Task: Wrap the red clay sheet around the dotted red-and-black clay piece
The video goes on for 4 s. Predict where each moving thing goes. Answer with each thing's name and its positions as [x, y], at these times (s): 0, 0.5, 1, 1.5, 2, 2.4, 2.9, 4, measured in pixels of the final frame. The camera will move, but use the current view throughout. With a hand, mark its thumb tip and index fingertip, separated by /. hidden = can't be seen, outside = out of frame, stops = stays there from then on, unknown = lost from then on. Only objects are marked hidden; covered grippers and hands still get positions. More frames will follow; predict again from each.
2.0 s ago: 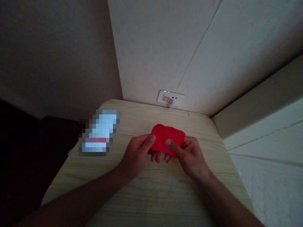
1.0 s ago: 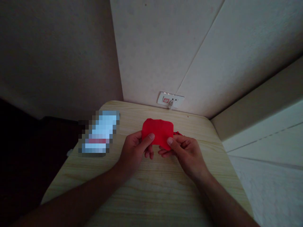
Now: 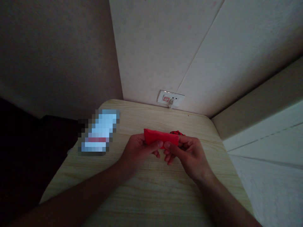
red clay sheet: [161, 137] [165, 137] [169, 136] [170, 138] [168, 139] [170, 136] [173, 135] [164, 139]
left hand: [165, 143]/[163, 145] [164, 141]/[166, 151] [166, 142]/[166, 152] [163, 138]/[163, 147] [160, 135]/[163, 142] [166, 144]/[168, 145] [163, 139]/[166, 144] [163, 139]/[162, 143]
right hand: [164, 147]/[165, 150] [166, 142]/[165, 149] [168, 139]/[168, 146] [166, 140]/[166, 152] [165, 141]/[167, 151] [167, 138]/[169, 149] [169, 137]/[172, 149] [162, 151]/[161, 151]

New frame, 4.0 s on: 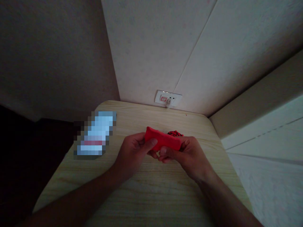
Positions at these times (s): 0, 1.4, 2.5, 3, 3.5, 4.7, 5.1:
red clay sheet: [162, 140] [151, 138] [153, 154] [161, 174] [165, 177] [146, 157] [159, 157]
dotted red-and-black clay piece: [175, 134] [175, 134] [175, 134] [175, 134] [175, 134] [177, 139] [180, 143]
left hand: [160, 140]/[161, 145] [151, 136]/[148, 135] [158, 141]/[158, 145] [165, 152]/[163, 160] [167, 149]/[161, 157] [148, 153]/[148, 151] [161, 152]/[162, 151]
right hand: [160, 153]/[159, 153] [159, 147]/[158, 148] [160, 146]/[159, 149] [169, 172]/[164, 156] [173, 169]/[169, 175] [173, 149]/[183, 122] [173, 157]/[186, 121]

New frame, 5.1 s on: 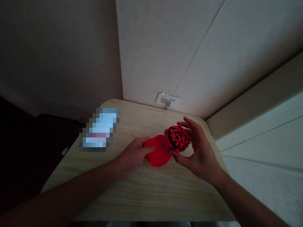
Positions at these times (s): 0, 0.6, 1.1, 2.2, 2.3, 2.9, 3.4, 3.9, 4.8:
red clay sheet: [158, 151] [157, 152] [161, 163] [161, 173] [161, 174] [163, 174] [166, 171] [163, 168] [165, 171]
dotted red-and-black clay piece: [178, 139] [168, 147] [162, 151] [149, 164] [148, 165] [148, 165] [152, 165] [150, 157] [151, 161]
left hand: [160, 148]/[161, 146] [155, 136]/[168, 139] [162, 148]/[168, 146] [152, 159]/[152, 153] [150, 160]/[151, 155] [151, 161]/[152, 154] [155, 162]/[153, 148] [152, 153]/[153, 143] [154, 156]/[153, 146]
right hand: [171, 151]/[184, 119] [167, 160]/[171, 128] [166, 167]/[173, 132] [168, 163]/[157, 158] [168, 163]/[158, 160] [168, 162]/[158, 158] [169, 158]/[161, 156] [166, 159]/[159, 147] [166, 162]/[159, 156]

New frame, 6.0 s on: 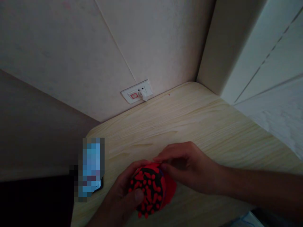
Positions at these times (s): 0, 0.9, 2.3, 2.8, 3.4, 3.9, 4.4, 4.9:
red clay sheet: [169, 187] [166, 173] [156, 142] [158, 143] [162, 145] [158, 148] [160, 152] [161, 152]
dotted red-and-black clay piece: [147, 190] [150, 166] [149, 131] [148, 136] [150, 141] [146, 142] [149, 144] [149, 144]
left hand: [143, 189]/[146, 165] [147, 164]/[151, 139] [154, 149]/[149, 127] [165, 147]/[154, 130] [165, 156]/[154, 135] [162, 154]/[153, 136] [164, 161]/[158, 142] [165, 160]/[159, 141]
right hand: [162, 170]/[153, 167] [159, 149]/[151, 145] [166, 141]/[168, 128] [165, 149]/[169, 133] [165, 154]/[159, 126] [169, 153]/[155, 127] [168, 156]/[159, 137] [167, 159]/[157, 136]

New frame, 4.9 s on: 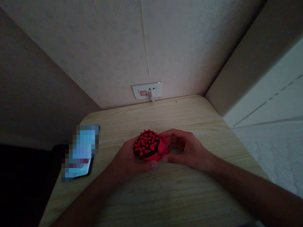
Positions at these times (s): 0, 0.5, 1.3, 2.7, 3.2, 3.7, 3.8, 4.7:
red clay sheet: [158, 155] [159, 155] [159, 152] [159, 159] [158, 162] stops
left hand: [160, 164]/[158, 144] [160, 164]/[157, 144] [161, 167]/[158, 138] [157, 171]/[157, 144] [154, 175]/[157, 147] [153, 176]/[157, 151] [154, 177]/[156, 151] [156, 172]/[157, 145]
right hand: [162, 164]/[158, 139] [160, 161]/[157, 140] [160, 158]/[158, 136] [164, 167]/[160, 143] [167, 171]/[159, 143] [166, 164]/[163, 147] [165, 164]/[162, 147] [162, 171]/[162, 145]

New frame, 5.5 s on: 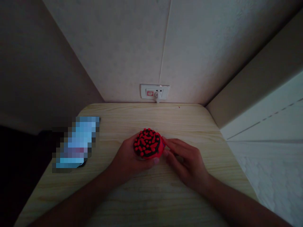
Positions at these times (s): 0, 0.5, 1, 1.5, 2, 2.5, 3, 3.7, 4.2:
red clay sheet: [159, 151] [159, 152] [158, 154] [158, 156] [159, 158] [160, 161] [162, 164] stops
dotted red-and-black clay piece: [147, 143] [148, 144] [148, 146] [148, 146] [148, 149] [148, 153] [148, 159] [148, 163] [146, 163]
left hand: [160, 160]/[156, 140] [161, 162]/[157, 141] [159, 164]/[158, 143] [160, 165]/[159, 145] [158, 170]/[159, 146] [155, 176]/[159, 144] [154, 183]/[160, 144] [153, 191]/[163, 147] [152, 191]/[159, 146]
right hand: [166, 154]/[157, 139] [168, 153]/[159, 144] [165, 155]/[163, 154] [166, 156]/[160, 153] [165, 162]/[167, 155] [165, 169]/[170, 158] [165, 162]/[167, 158] [171, 162]/[169, 160] [172, 154]/[170, 159]

